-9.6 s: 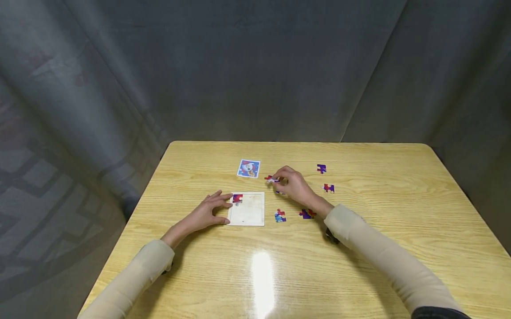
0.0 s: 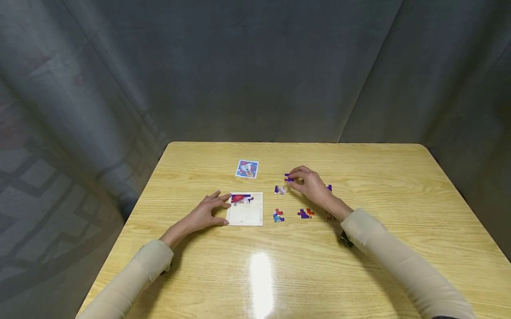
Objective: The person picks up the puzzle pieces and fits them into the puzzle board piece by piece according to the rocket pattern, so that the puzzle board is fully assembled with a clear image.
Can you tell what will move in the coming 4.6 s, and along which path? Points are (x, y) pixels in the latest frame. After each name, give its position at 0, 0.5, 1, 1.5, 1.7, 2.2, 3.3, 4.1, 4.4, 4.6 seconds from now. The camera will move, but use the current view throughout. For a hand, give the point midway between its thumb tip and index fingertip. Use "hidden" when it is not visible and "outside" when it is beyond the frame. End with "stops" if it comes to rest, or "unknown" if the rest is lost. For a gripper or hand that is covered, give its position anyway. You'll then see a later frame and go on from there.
dark purple corner puzzle piece: hidden (279, 183) (271, 189) (264, 192) (261, 194) (256, 198) stops

